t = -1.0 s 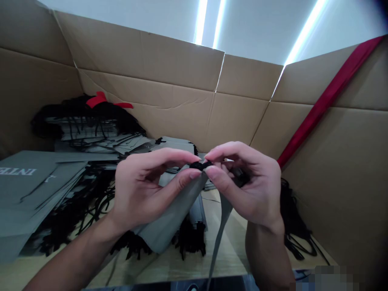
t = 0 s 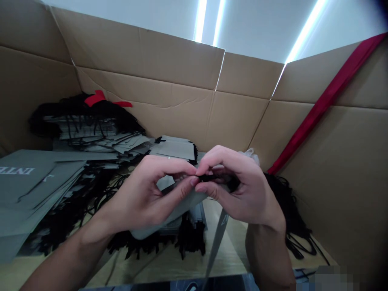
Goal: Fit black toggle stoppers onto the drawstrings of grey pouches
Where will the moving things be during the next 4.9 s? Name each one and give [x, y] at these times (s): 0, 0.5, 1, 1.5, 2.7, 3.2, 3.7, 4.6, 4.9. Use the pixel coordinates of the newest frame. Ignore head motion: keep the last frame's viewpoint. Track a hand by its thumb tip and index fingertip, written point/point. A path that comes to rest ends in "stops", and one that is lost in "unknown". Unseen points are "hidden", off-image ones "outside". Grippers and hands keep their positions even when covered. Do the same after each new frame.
grey INTEX drawstring pouch: [170, 215] [168, 227] [183, 212] [183, 212] [182, 218] [169, 244] [174, 240] [172, 215] [168, 223]
grey INTEX drawstring pouch: [219, 230] [223, 230] [233, 231] [219, 207] [222, 231] [216, 233] [229, 234] [226, 231] [207, 211]
left hand: [199, 185]/[204, 189] [195, 193]/[201, 203] [191, 179]/[199, 179] [192, 173]/[204, 170] [196, 178]/[197, 186] [197, 188]/[186, 206] [198, 186]/[187, 202] [196, 167]/[196, 169] [203, 173]/[201, 166]
right hand: [192, 194]/[198, 179] [195, 207]/[205, 189] [204, 171]/[207, 170] [206, 171]/[203, 171] [193, 187]/[194, 169] [191, 196]/[201, 190] [194, 188]/[204, 173] [218, 162]/[215, 146] [206, 180]/[203, 137]

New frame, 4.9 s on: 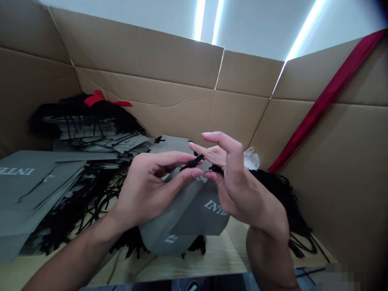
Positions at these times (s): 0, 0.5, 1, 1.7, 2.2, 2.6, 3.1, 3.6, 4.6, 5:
grey INTEX drawstring pouch: [167, 222] [170, 225] [166, 228] [160, 231] [172, 224] [175, 218] [180, 219] [185, 211] [179, 222] [169, 236]
grey INTEX drawstring pouch: [206, 210] [207, 211] [212, 228] [210, 232] [210, 209] [213, 210] [212, 204] [217, 203] [213, 210] [213, 219]
right hand: [206, 179]/[202, 136] [200, 179]/[191, 147] [204, 169]/[207, 168] [204, 171]/[204, 174] [196, 172]/[194, 167] [208, 160]/[202, 161] [211, 161]/[201, 163] [209, 167]/[200, 167] [207, 177]/[204, 177] [205, 184]/[204, 183]

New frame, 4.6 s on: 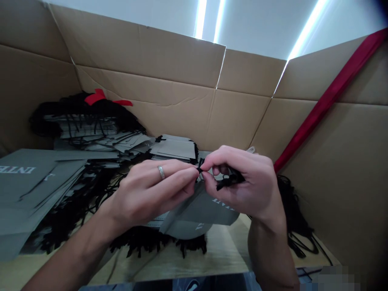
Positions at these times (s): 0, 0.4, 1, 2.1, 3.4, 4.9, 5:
grey INTEX drawstring pouch: [181, 222] [171, 236] [176, 219] [172, 230] [155, 226] [161, 204] [163, 202]
grey INTEX drawstring pouch: [215, 210] [216, 219] [203, 202] [204, 212] [218, 206] [216, 186] [218, 193]
left hand: [191, 181]/[197, 182] [193, 182]/[194, 183] [201, 171]/[199, 178] [195, 184]/[188, 197] [190, 154]/[186, 173] [187, 147]/[179, 162] [190, 151]/[184, 165]
right hand: [209, 176]/[206, 177] [208, 184]/[207, 182] [206, 169]/[209, 163] [193, 192]/[198, 182] [216, 151]/[224, 164] [202, 156]/[204, 156] [194, 165]/[198, 150]

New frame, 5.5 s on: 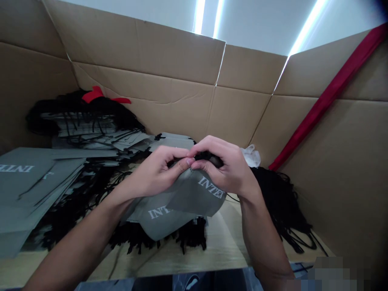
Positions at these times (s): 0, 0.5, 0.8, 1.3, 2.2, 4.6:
grey INTEX drawstring pouch: [156, 212] [157, 216] [169, 196] [185, 145] [174, 188] [193, 151]
grey INTEX drawstring pouch: [200, 192] [194, 209] [220, 192] [205, 220] [180, 259] [235, 221]
left hand: [195, 162]/[190, 176] [198, 167]/[186, 182] [188, 146]/[192, 152] [158, 131]/[155, 138] [123, 203]/[124, 201] outside/[162, 287]
right hand: [190, 162]/[190, 161] [194, 158]/[196, 160] [203, 154]/[214, 155] [176, 185]/[185, 161] [210, 184]/[204, 202] [226, 158]/[235, 160]

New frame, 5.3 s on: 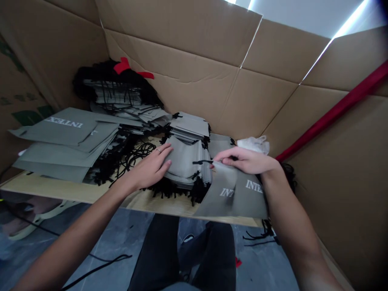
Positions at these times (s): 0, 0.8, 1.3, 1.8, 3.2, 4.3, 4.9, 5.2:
grey INTEX drawstring pouch: [221, 192] [216, 194] [213, 153] [179, 145] [183, 155] stops
grey INTEX drawstring pouch: [250, 194] [246, 196] [252, 186] [206, 173] [226, 263] [172, 251] [191, 252] [194, 248]
left hand: [172, 162]/[173, 151] [173, 166]/[173, 154] [173, 159]/[176, 155] [176, 146]/[171, 155] [151, 173]/[152, 183] [166, 189]/[163, 190] [166, 191]/[162, 198] [164, 190]/[161, 205]
right hand: [220, 162]/[212, 165] [213, 173]/[200, 164] [221, 135]/[222, 144] [201, 135]/[206, 141] [203, 210]/[197, 209] [167, 197]/[164, 194] [180, 195]/[178, 198] [178, 194]/[191, 200]

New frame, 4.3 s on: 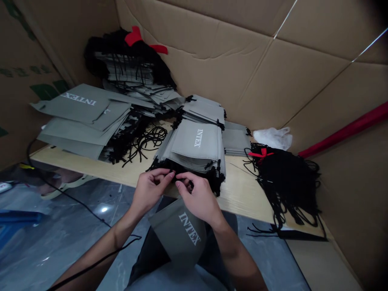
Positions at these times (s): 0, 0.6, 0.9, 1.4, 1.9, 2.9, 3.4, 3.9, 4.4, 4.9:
grey INTEX drawstring pouch: [181, 233] [200, 238] [203, 234] [195, 242] [172, 229] [160, 225] [160, 225] [160, 226] [162, 227] [166, 226]
left hand: [176, 174]/[173, 175] [177, 176]/[172, 182] [175, 175]/[171, 189] [182, 181]/[177, 191] [170, 169]/[167, 181] [176, 172]/[172, 175] stops
right hand: [177, 182]/[174, 178] [192, 181]/[189, 184] [189, 181]/[202, 188] [175, 193]/[181, 191] [174, 180]/[173, 183] [172, 174]/[170, 179] stops

